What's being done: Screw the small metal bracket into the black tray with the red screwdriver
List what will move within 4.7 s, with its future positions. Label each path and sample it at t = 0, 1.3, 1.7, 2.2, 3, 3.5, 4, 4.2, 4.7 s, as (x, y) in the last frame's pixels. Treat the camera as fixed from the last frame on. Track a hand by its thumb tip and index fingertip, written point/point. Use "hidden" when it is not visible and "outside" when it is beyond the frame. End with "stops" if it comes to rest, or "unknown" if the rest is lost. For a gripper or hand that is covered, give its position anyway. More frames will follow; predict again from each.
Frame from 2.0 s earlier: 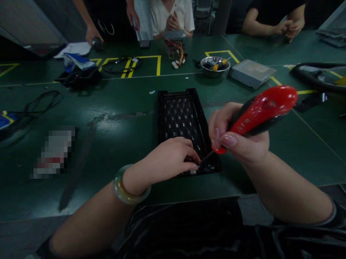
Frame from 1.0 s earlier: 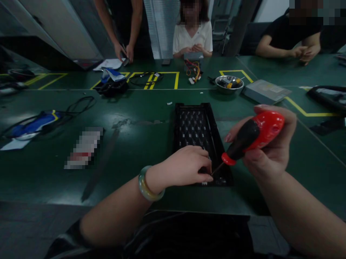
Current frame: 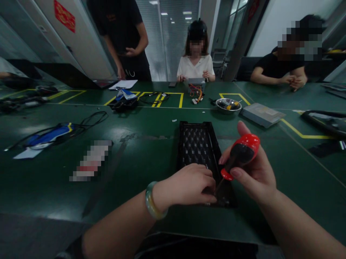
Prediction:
red and black screwdriver: (238, 157) (241, 159) (244, 163) (242, 158) (242, 157) (243, 157) (242, 157) (244, 158) (247, 158)
left hand: (218, 203)/(212, 194) (193, 152)/(192, 152) (193, 154)/(192, 154) (192, 155)/(192, 154) (192, 155)/(192, 154) (200, 164)/(201, 163) (215, 201)/(214, 194) stops
right hand: (229, 171)/(242, 127) (231, 173)/(240, 130) (238, 174)/(248, 138) (239, 169)/(244, 133) (240, 167)/(246, 133) (240, 168)/(247, 133) (239, 168)/(246, 133) (241, 168)/(247, 133) (245, 167)/(250, 133)

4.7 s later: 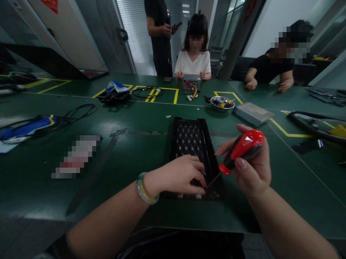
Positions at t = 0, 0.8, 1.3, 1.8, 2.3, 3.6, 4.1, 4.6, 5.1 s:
red and black screwdriver: (238, 153) (239, 153) (250, 150) (215, 140) (199, 148) (195, 156) stops
left hand: (206, 194)/(206, 190) (206, 196)/(206, 189) (208, 193)/(208, 182) (177, 130)/(181, 130) (176, 132)/(179, 130) (175, 136)/(172, 132) (178, 141)/(177, 133) stops
right hand: (235, 161)/(241, 128) (238, 161)/(243, 128) (247, 154)/(256, 125) (214, 148)/(220, 140) (209, 156)/(195, 155) (214, 138)/(213, 134) (210, 143)/(205, 139) (210, 149)/(204, 138) (210, 146)/(207, 142)

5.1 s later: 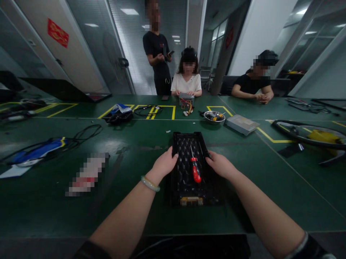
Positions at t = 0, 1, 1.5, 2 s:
black plastic tray: (192, 167) (248, 177) (272, 181) (299, 185)
right hand: (207, 157)/(204, 153) (260, 171)/(260, 171) unknown

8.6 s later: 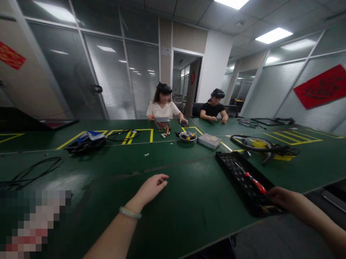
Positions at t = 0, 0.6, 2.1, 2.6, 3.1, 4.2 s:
right hand: (275, 197)/(269, 196) (282, 201)/(277, 202) (273, 201)/(269, 197) (263, 192)/(257, 189) (260, 202)/(260, 205) (263, 206)/(260, 207)

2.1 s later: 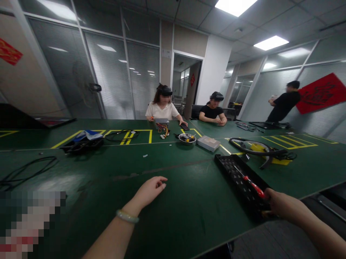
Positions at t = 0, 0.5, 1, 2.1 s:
right hand: (272, 205)/(267, 201) (262, 196)/(256, 193) (259, 206)/(259, 209) (262, 210)/(259, 211)

